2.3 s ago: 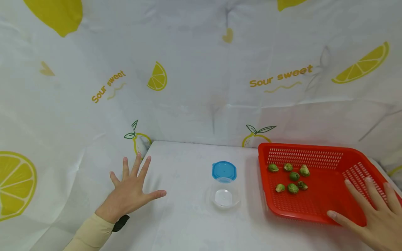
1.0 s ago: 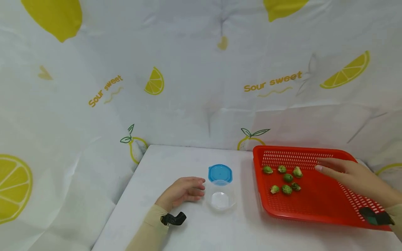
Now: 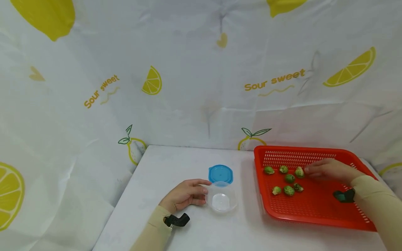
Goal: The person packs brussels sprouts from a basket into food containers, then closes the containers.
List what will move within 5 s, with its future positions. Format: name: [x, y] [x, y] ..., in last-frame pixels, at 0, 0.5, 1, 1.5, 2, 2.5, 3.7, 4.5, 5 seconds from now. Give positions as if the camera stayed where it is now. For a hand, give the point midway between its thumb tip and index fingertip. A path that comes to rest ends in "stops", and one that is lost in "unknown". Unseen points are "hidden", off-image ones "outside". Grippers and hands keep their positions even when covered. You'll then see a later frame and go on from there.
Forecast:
pale green brussels sprout: [300, 172] [299, 172] [298, 173] [301, 170] [283, 172] [235, 180] [212, 195] [213, 200] [213, 200]
right hand: [313, 170] [307, 171] [306, 174] [309, 170] [290, 171] [241, 180] [217, 197] [225, 194] [280, 171]

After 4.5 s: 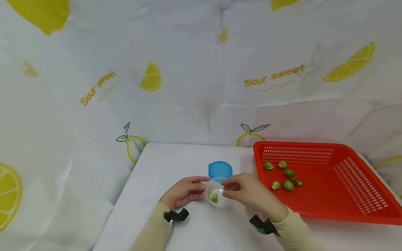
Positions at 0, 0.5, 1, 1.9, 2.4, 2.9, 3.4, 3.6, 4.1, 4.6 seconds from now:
small dark blemished brussels sprout: [296, 182] [296, 182] [296, 182] [297, 182] [296, 181] [296, 181] [300, 178] [301, 174] [296, 170] [281, 171]
right hand: [226, 191] [280, 166] [304, 174] [304, 182] [302, 182] [302, 182] [305, 178] [306, 174] [301, 172] [286, 172]

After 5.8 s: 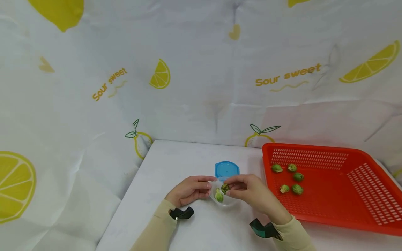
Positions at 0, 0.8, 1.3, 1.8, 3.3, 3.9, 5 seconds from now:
small dark blemished brussels sprout: [225, 188] [225, 194] [227, 199] hidden [232, 196] stops
right hand: [230, 190] [230, 197] [230, 199] [230, 196] [309, 175] [306, 176] [305, 177]

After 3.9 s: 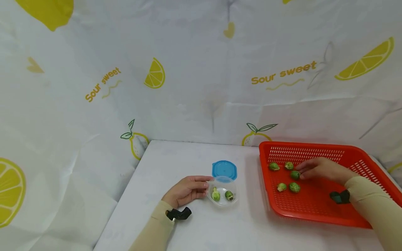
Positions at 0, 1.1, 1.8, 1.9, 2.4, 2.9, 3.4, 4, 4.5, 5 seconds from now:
dark green brussels sprout: [295, 175] [296, 174] [293, 167] [289, 166] [259, 171] [230, 183] [224, 191] [224, 195] [224, 200] [224, 200]
right hand: [303, 174] [302, 175] [300, 168] [295, 167] [265, 173] [236, 184] [229, 192] [230, 197] [228, 197] [253, 178]

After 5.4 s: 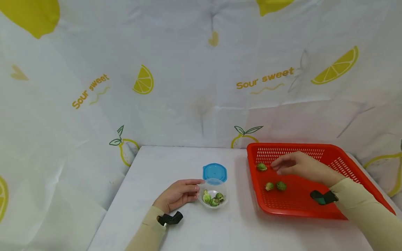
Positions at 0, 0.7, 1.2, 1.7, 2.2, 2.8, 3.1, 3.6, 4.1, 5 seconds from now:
round green brussels sprout: [281, 185] [281, 185] [280, 185] [280, 184] [283, 180] [279, 173] [274, 168] [241, 167] [213, 181] [213, 187]
right hand: [277, 171] [285, 182] [285, 184] [284, 184] [287, 179] [283, 172] [277, 168] [245, 167] [218, 180] [217, 185]

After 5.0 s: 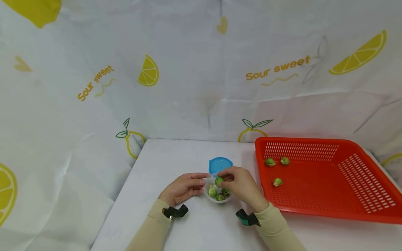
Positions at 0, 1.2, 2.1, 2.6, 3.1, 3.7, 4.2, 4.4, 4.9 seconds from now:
small light green brussels sprout: [285, 160] [285, 160] [285, 160] [285, 160] [285, 161] [285, 162] [291, 159] [291, 160] [265, 164]
right hand: [224, 181] [259, 157] [298, 159] [295, 161] [292, 160] [292, 163] [298, 159] [297, 160] [270, 165]

